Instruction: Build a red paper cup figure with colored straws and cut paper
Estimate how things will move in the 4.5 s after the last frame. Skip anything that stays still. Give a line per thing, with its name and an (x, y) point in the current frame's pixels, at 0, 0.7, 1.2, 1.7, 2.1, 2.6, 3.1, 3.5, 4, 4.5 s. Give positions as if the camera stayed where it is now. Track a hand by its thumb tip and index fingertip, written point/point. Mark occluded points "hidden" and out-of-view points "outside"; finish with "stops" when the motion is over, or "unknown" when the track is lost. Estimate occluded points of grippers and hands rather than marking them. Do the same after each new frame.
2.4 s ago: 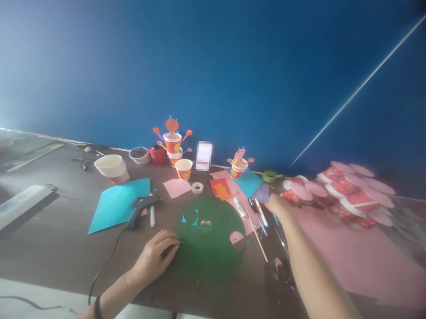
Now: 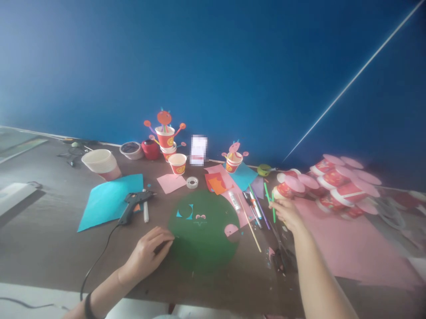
light green straw: (273, 207) (236, 268) (209, 241) (202, 240) (210, 226) (209, 225) (209, 230) (209, 230) (198, 233) (193, 237)
short blue straw: hidden (272, 200) (272, 200) (272, 202) (216, 218) (210, 223) (211, 228) (210, 229) (289, 198) hidden
left hand: (168, 242)/(174, 241) (218, 247)/(225, 242) (210, 241)/(211, 245) (207, 234)/(207, 238) (214, 222)/(212, 225) (211, 225)/(211, 229) (214, 231)/(213, 236) (213, 230)/(211, 233) (200, 226)/(203, 226) (194, 231)/(197, 231)
right hand: (269, 199)/(269, 202) (230, 259)/(234, 261) (271, 209)/(272, 208) (270, 202)/(270, 205) (220, 228)/(222, 234) (210, 231)/(211, 235) (208, 237)/(212, 246) (210, 247)/(210, 250) (285, 211)/(286, 208) (288, 225)/(287, 225)

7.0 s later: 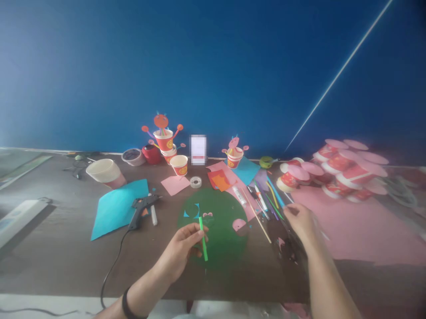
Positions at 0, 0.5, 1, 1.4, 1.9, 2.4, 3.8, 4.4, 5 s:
light green straw: (203, 238) (223, 237) (213, 234) (202, 239) (270, 199) (266, 201) stops
long blue straw: (276, 194) (276, 194) (276, 194) (276, 194) (276, 194) (276, 194) (276, 194) (242, 236) (287, 216)
yellow straw: (274, 195) (274, 195) (274, 195) (274, 195) hidden hidden (210, 207) (189, 229) (203, 232)
left hand: (204, 231)/(207, 233) (220, 233)/(221, 231) (216, 216)/(216, 225) (210, 214)/(211, 221) (191, 225)/(194, 226) (186, 232)/(187, 235) (211, 201)/(212, 201) (188, 219)/(190, 219) (200, 228)/(200, 225)
right hand: (287, 208)/(288, 209) (242, 238)/(241, 243) (226, 239)/(226, 254) (216, 240)/(213, 255) (268, 203)/(266, 208) (278, 194)/(280, 191) (221, 225)/(223, 223) (246, 239)/(247, 242) (279, 211)/(278, 213)

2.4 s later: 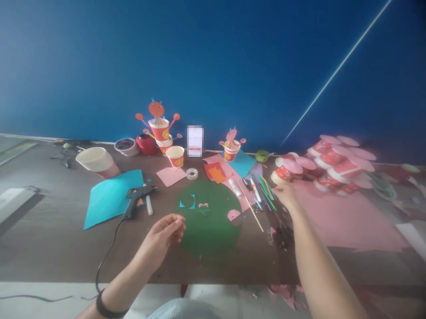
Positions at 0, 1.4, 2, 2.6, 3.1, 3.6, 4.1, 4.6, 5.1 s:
long blue straw: (270, 190) (270, 190) (238, 224) (283, 202) stops
yellow straw: hidden (207, 197) (185, 217) (199, 220) (201, 218) (201, 216) (211, 213) (193, 236) (192, 223)
purple straw: hidden hidden hidden (264, 197) (262, 192) (264, 196) (231, 190) (210, 198) (204, 208)
left hand: (182, 221)/(183, 224) (207, 191)/(208, 191) (183, 208)/(186, 208) (195, 217)/(196, 214) (196, 216)/(196, 214) (195, 214)/(194, 211) (204, 216)/(203, 220) (198, 213)/(204, 217) (192, 201)/(192, 204)
right hand: (272, 187)/(273, 184) (216, 214)/(218, 212) (240, 228)/(241, 231) (272, 202)/(271, 204) (264, 205)/(266, 208) (264, 208)/(265, 197) (215, 214)/(213, 218) (195, 226)/(197, 229) (195, 230)/(195, 244)

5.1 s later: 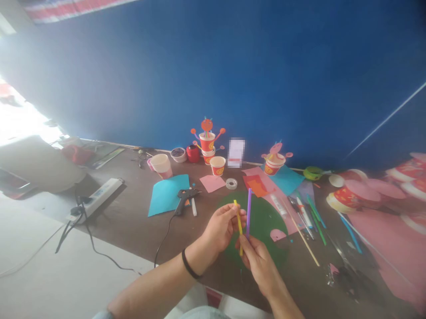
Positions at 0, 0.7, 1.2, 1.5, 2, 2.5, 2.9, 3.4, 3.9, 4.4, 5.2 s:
yellow straw: (240, 227) (238, 229) (250, 227) (258, 232) (256, 233) (240, 235) (240, 236) (236, 237) (233, 239) (232, 242) (228, 243)
purple straw: (249, 215) (241, 231) (253, 238) (260, 242) (262, 245) (246, 246) (244, 248) (240, 250) (237, 252) (236, 254) (232, 256)
dark green straw: (318, 228) (318, 228) (318, 228) (318, 228) (318, 228) (318, 228) (320, 226) (323, 223) (323, 211) (323, 228) (323, 228)
left hand: (240, 206)/(238, 209) (241, 209)/(240, 210) (254, 208)/(254, 208) (263, 211)/(264, 211) (262, 213)/(267, 215) (246, 215)/(250, 216) (246, 218)/(250, 218) (241, 217)/(245, 218) (239, 219)/(243, 220) (239, 221)/(242, 221) (233, 222)/(238, 221)
right hand: (241, 236)/(239, 250) (240, 247)/(233, 263) (247, 244)/(243, 256) (254, 247)/(249, 262) (293, 246)/(286, 257) (315, 215)/(317, 214) (314, 218)/(315, 219) (323, 216)/(320, 216) (321, 218)/(322, 222) (335, 216)/(339, 217) (334, 220)/(337, 216)

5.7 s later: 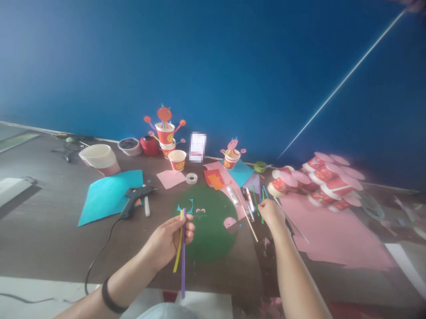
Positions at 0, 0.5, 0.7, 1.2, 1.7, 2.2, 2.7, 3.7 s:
yellow straw: (180, 242) (177, 234) (177, 231) (174, 235) (174, 238) (173, 241) (177, 243) (181, 242)
purple straw: (184, 253) (182, 245) (183, 243) (179, 245) (179, 247) (178, 244) (182, 242) (186, 240)
purple straw: (258, 200) (250, 199) (201, 232) (185, 237) (185, 242) (184, 238) (187, 238) (189, 237)
left hand: (187, 218)/(192, 218) (183, 211)/(189, 212) (182, 208)/(190, 208) (178, 211)/(187, 210) (180, 212)/(184, 216) (183, 217)/(189, 223) (184, 218)/(195, 217) (191, 217)/(198, 221)
right hand: (260, 206)/(262, 203) (248, 208)/(249, 213) (204, 241)/(209, 252) (186, 246)/(190, 253) (183, 249)/(186, 253) (175, 249)/(171, 264) (177, 253)/(168, 268) (180, 248)/(170, 266)

